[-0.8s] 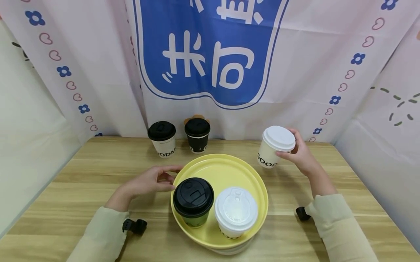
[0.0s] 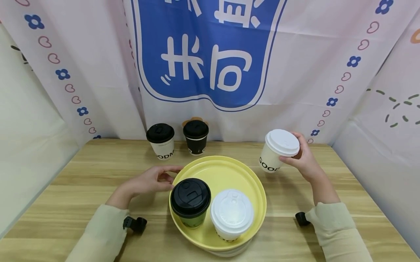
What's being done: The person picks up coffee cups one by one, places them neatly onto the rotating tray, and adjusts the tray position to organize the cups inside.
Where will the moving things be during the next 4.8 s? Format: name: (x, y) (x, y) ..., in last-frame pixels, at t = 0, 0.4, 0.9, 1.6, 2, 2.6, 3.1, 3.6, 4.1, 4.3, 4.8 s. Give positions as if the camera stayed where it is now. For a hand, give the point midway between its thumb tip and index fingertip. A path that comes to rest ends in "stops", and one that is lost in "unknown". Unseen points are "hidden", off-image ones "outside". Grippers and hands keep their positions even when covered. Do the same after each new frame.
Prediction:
green cup with black lid: (191, 202) (191, 202) (191, 202) (191, 202) (190, 200) (188, 198) (187, 195) (186, 192) stops
white cup with white lid: (232, 215) (232, 215) (232, 215) (232, 215) (230, 215) (226, 216) (222, 217) (218, 217) stops
left hand: (174, 177) (174, 176) (159, 187) (163, 195) (165, 193) (166, 190) (170, 186) (170, 183) (170, 182) (167, 182) (159, 204)

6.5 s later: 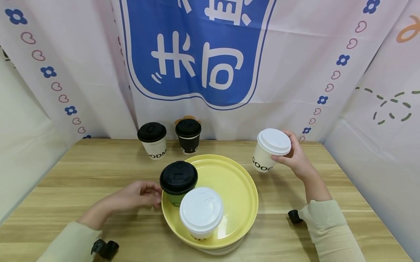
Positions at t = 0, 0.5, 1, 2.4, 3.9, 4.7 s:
white cup with white lid: (270, 150) (271, 150) (272, 149) (268, 149) (247, 177) (234, 198)
green cup with black lid: (178, 183) (179, 179) (181, 175) (182, 171) stops
white cup with white lid: (201, 213) (197, 211) (194, 209) (189, 207) stops
left hand: (156, 197) (156, 191) (158, 187) (160, 182) stops
right hand: (269, 145) (270, 145) (271, 144) (267, 145) (244, 172) (231, 192)

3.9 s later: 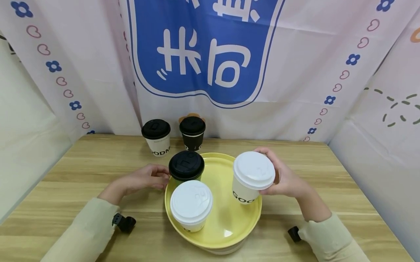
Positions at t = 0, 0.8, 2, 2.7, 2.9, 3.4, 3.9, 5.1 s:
white cup with white lid: (252, 178) (239, 198) (234, 211) stops
right hand: (249, 172) (236, 192) (231, 207) (231, 205) (234, 200) (253, 171) (257, 156) (235, 168)

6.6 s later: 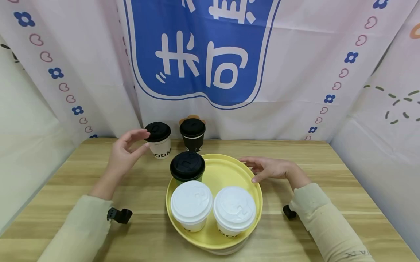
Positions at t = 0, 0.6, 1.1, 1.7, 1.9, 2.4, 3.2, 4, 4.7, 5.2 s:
white cup with white lid: (234, 211) (234, 211) (234, 211) (234, 211) (234, 211) (232, 212) (227, 214) (219, 216) (214, 216) (213, 216)
white cup with black lid: (159, 140) (159, 140) (158, 140) (159, 139) (158, 140) (148, 143) (148, 155) (149, 162) stops
green cup with black lid: (188, 170) (188, 170) (188, 170) (188, 170) (188, 170) (188, 168) (191, 166) (196, 164) (199, 162) (199, 162)
white cup with white lid: (192, 206) (192, 206) (192, 206) (192, 206) (192, 206) (190, 204) (187, 201) (184, 196) (183, 192) (183, 191)
left hand: (143, 137) (141, 128) (147, 132) (152, 132) (150, 133) (139, 136) (141, 146) (143, 154) (145, 153) (146, 152)
right hand: (237, 171) (237, 171) (237, 171) (237, 171) (238, 171) (239, 172) (242, 177) (246, 183) (250, 188) (245, 167)

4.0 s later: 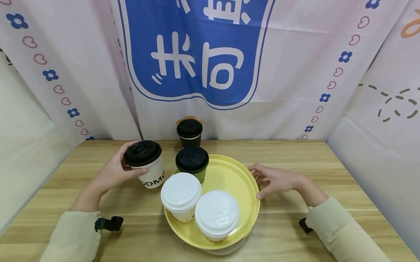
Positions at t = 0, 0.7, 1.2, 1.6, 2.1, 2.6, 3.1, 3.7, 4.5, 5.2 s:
white cup with white lid: (217, 216) (212, 217) (211, 216) (211, 216) (210, 216) (205, 215) (200, 214) (195, 212) (191, 209) (189, 208)
green cup with black lid: (193, 164) (196, 163) (196, 163) (196, 163) (197, 162) (201, 162) (204, 161) (208, 161) (211, 160) (212, 160)
white cup with white lid: (181, 196) (180, 193) (180, 192) (180, 192) (181, 192) (180, 187) (180, 183) (181, 178) (182, 175) (183, 173)
right hand: (243, 183) (248, 188) (242, 167) (233, 164) (232, 168) (237, 172) (242, 176) (245, 181) (248, 186) (245, 172)

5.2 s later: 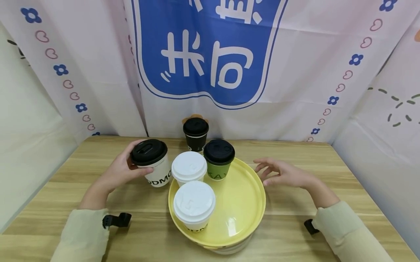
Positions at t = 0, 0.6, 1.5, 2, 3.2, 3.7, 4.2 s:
white cup with white lid: (195, 206) (195, 206) (193, 205) (190, 201) (187, 192) stops
green cup with black lid: (219, 159) (219, 159) (222, 159) (225, 160) (232, 162) stops
white cup with white lid: (190, 171) (190, 171) (191, 169) (193, 166) (199, 162) stops
right hand: (251, 172) (239, 165) (241, 171) (244, 175) (249, 184) (251, 187) (251, 180)

